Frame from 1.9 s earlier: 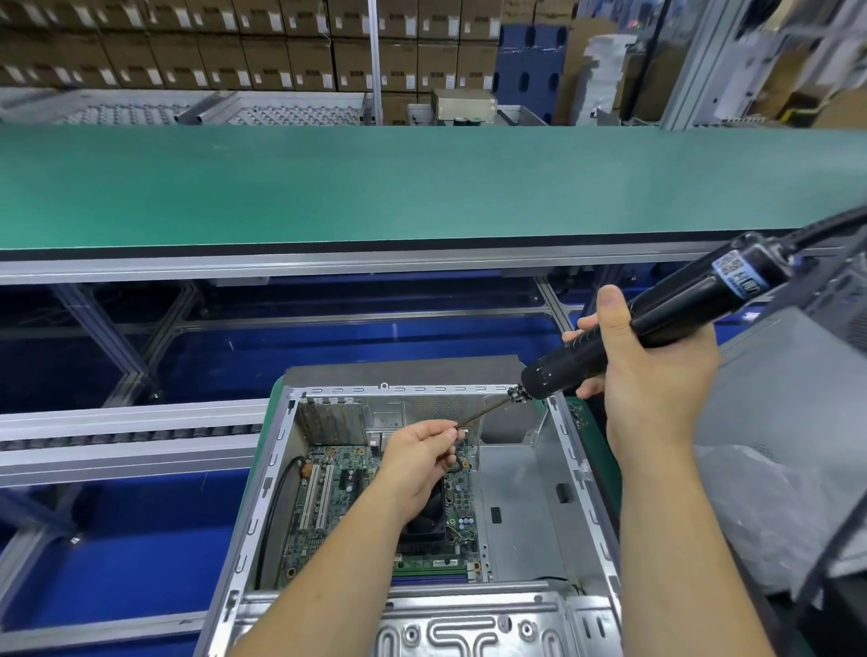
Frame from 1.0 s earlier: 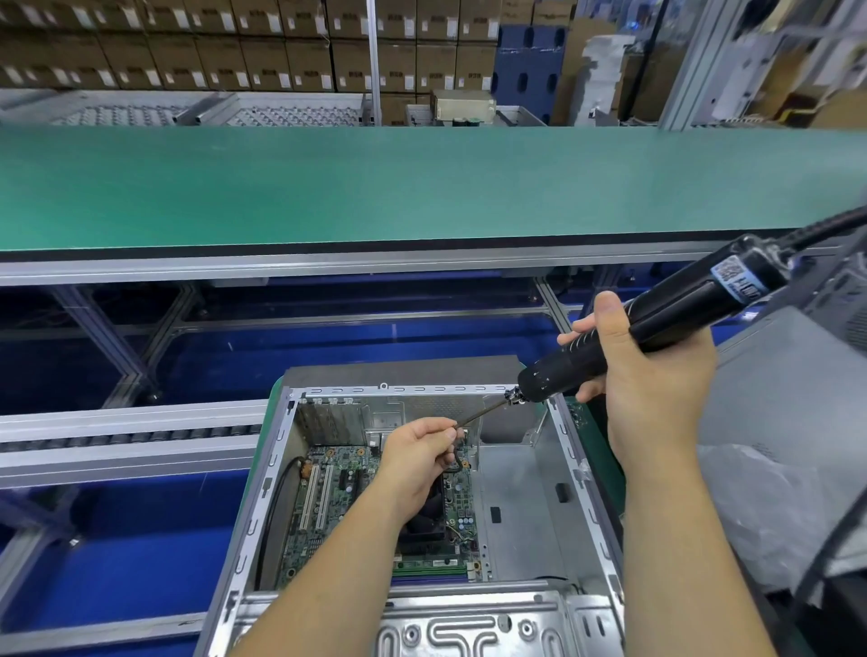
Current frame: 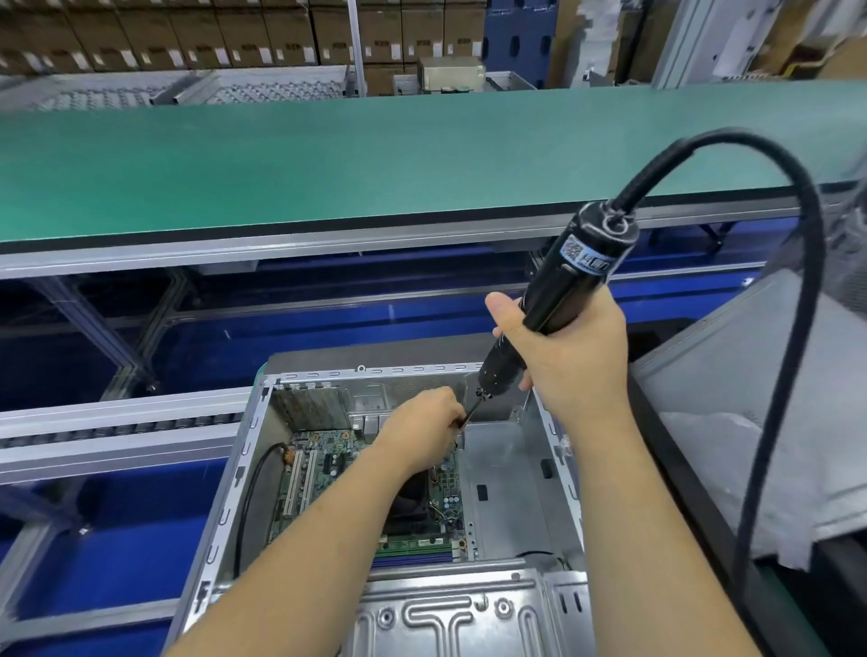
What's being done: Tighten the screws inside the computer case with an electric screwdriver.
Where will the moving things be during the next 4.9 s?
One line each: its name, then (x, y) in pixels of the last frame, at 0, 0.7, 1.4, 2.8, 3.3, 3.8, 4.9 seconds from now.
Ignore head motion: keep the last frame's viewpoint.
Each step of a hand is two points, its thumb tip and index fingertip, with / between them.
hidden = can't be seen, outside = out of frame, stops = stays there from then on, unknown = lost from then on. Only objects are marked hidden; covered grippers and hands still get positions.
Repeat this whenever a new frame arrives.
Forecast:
black corded electric screwdriver: (559, 295) (528, 326) (507, 334) (481, 338) (487, 339) (483, 339) (463, 345)
left hand: (447, 421)/(453, 433) (442, 432)/(448, 434) (426, 436)/(449, 449) (428, 437)/(455, 447) (428, 437)/(449, 442) (427, 436)/(456, 441) (395, 452)/(395, 452)
right hand: (492, 294)/(528, 297) (472, 337)/(507, 338) (455, 343)/(488, 336) (431, 352)/(457, 333) (436, 351)/(463, 333) (431, 350)/(458, 334) (416, 359)/(442, 347)

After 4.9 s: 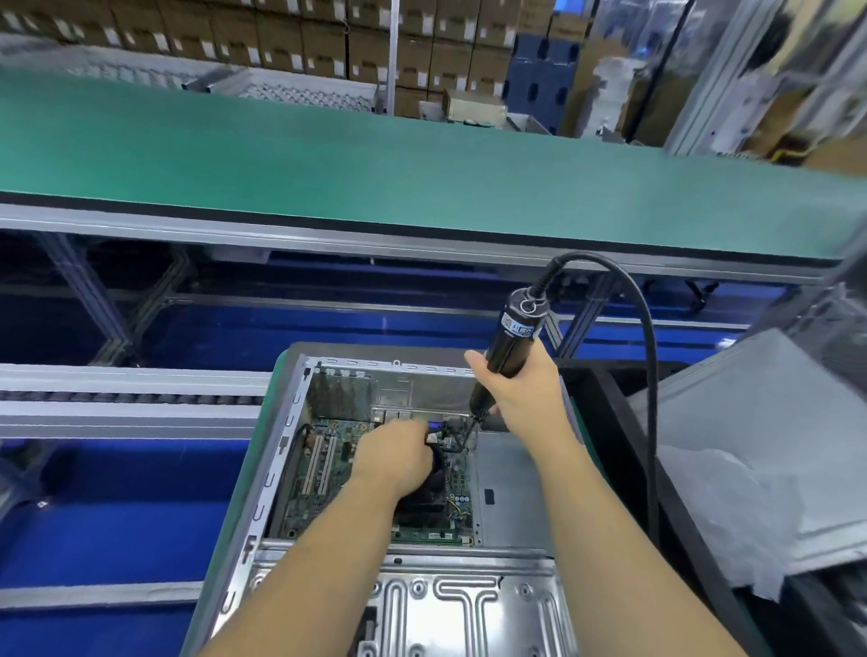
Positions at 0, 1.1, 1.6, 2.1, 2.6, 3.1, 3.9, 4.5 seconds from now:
black corded electric screwdriver: (509, 350) (534, 363) (528, 358) (547, 345) (550, 350) (547, 353) (597, 309) (576, 299)
left hand: (417, 447)/(417, 447) (450, 451)/(462, 459) (407, 452)/(419, 446) (475, 440)/(486, 434) (476, 441)/(489, 443) (472, 441)/(480, 441) (390, 428)/(392, 422) (386, 428)/(388, 415)
right hand: (465, 357)/(490, 350) (474, 361)/(515, 378) (472, 355)/(510, 374) (487, 340)/(526, 358) (488, 347)/(526, 364) (486, 349)/(526, 369) (538, 289)/(559, 304) (521, 275)/(536, 296)

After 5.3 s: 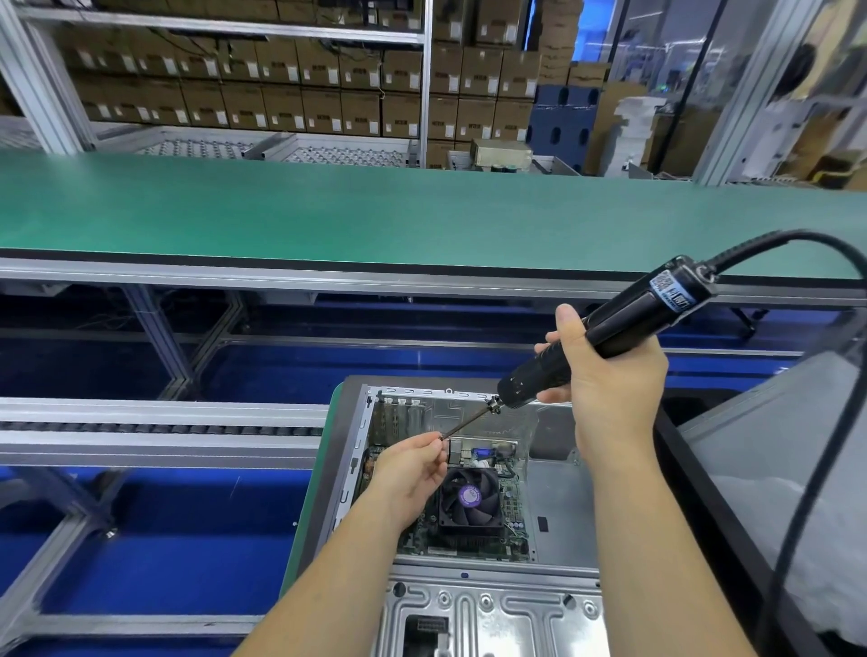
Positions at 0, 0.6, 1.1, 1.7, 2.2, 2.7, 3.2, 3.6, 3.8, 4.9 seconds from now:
black corded electric screwdriver: (610, 329) (612, 333) (616, 333) (611, 335) (608, 336) (575, 327) (454, 343) (447, 351) (441, 357) (438, 355)
left hand: (440, 455)/(443, 441) (439, 456)/(443, 443) (439, 457)/(442, 444) (439, 456)/(441, 443) (435, 454)/(438, 441) (436, 442)/(444, 439) (403, 448)/(408, 456) (415, 453)/(416, 455) (410, 457)/(415, 463) (410, 459)/(417, 457)
right hand: (562, 309)/(573, 325) (563, 312)/(579, 326) (564, 314)/(582, 327) (561, 316)/(579, 330) (556, 318)/(567, 333) (516, 323)/(532, 332) (408, 351)/(436, 342) (407, 362)/(430, 351) (405, 367)/(424, 356) (400, 366)/(417, 350)

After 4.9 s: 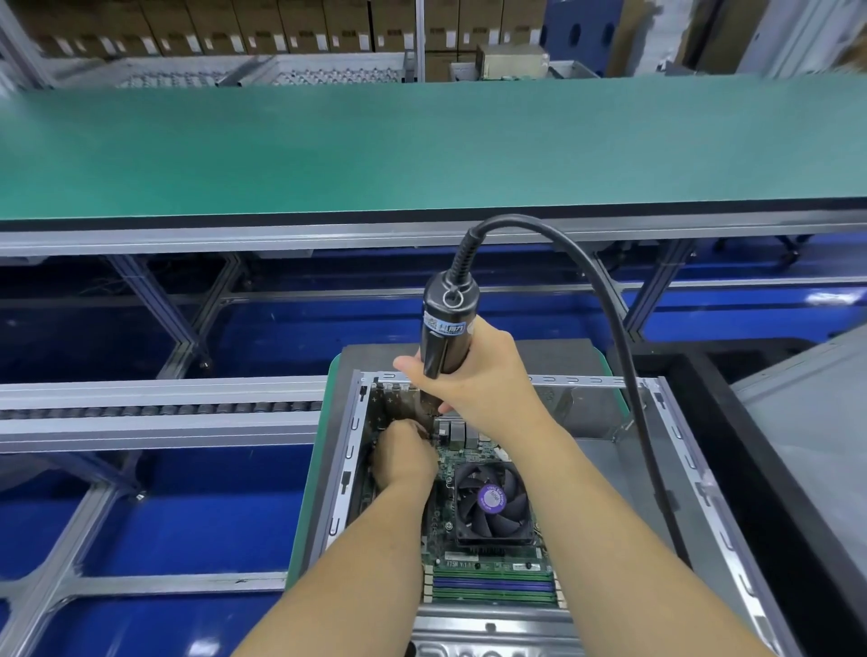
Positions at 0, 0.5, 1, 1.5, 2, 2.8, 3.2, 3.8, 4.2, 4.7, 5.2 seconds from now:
black corded electric screwdriver: (443, 341) (444, 342) (435, 344) (440, 341) (432, 344) (405, 353) (458, 350) (573, 422) (616, 430) (617, 422) (694, 423)
left hand: (419, 444)/(428, 440) (430, 438)/(432, 436) (423, 440)/(426, 441) (422, 439)/(428, 440) (418, 445)/(426, 448) (406, 483)/(414, 481) (425, 463)/(431, 488) (461, 470)/(491, 465) (482, 478)/(523, 490) (474, 466)/(493, 477) (446, 466)/(459, 458)
right hand: (392, 360)/(413, 337) (394, 356)/(416, 333) (387, 360)/(407, 332) (392, 356)/(413, 336) (384, 360)/(404, 334) (359, 371)/(379, 345) (408, 372)/(433, 360) (505, 429)/(525, 424) (550, 427)/(566, 422) (555, 415)/(565, 419) (622, 402)/(632, 412)

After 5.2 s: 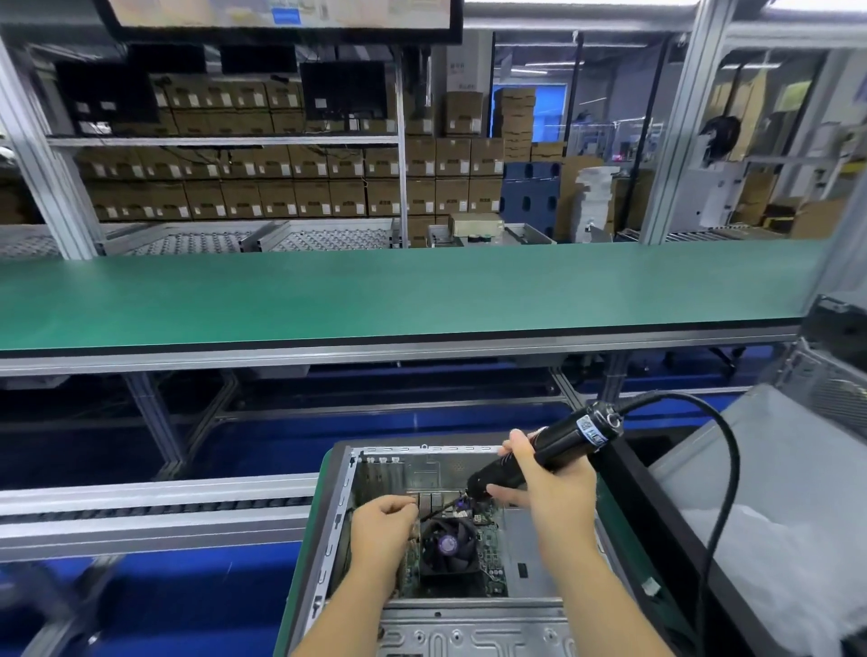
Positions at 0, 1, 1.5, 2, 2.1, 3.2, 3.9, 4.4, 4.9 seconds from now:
black corded electric screwdriver: (545, 451) (535, 432) (539, 433) (552, 420) (555, 418) (546, 418) (539, 413) (538, 414) (531, 412)
right hand: (506, 442)/(512, 448) (499, 422)/(503, 430) (504, 418)/(505, 425) (515, 408)/(519, 413) (516, 406)/(522, 411) (508, 410)/(515, 413) (502, 404)/(508, 412) (500, 405)/(505, 415) (492, 406)/(498, 413)

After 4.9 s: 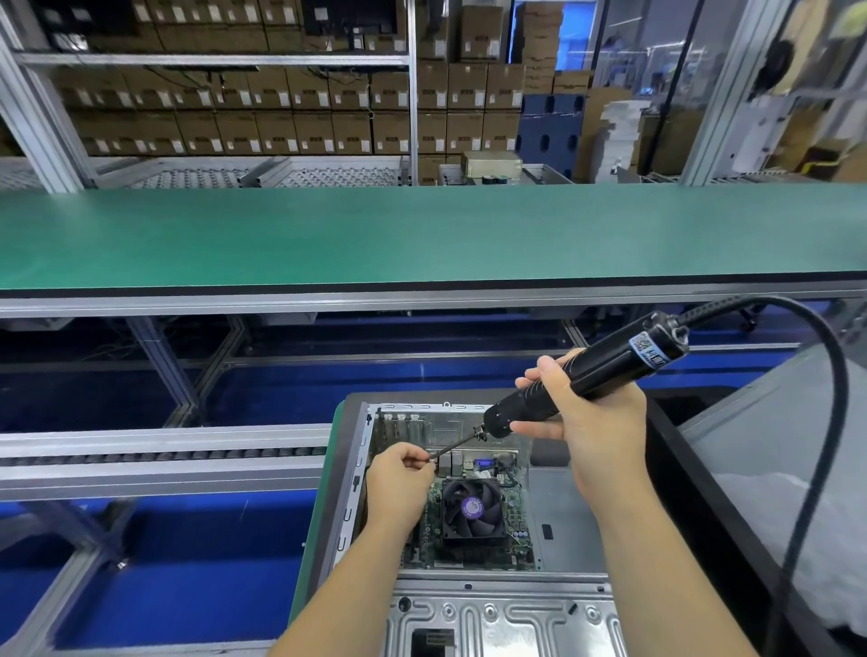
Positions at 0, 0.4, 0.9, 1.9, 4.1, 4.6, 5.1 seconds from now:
black corded electric screwdriver: (587, 374) (584, 377) (585, 377) (578, 377) (421, 373) (419, 372) (427, 370)
right hand: (539, 365)/(546, 373) (536, 368)/(542, 376) (537, 366)/(541, 377) (530, 370)/(537, 376) (385, 389)/(399, 374) (383, 391)/(399, 377) (390, 389)/(405, 378)

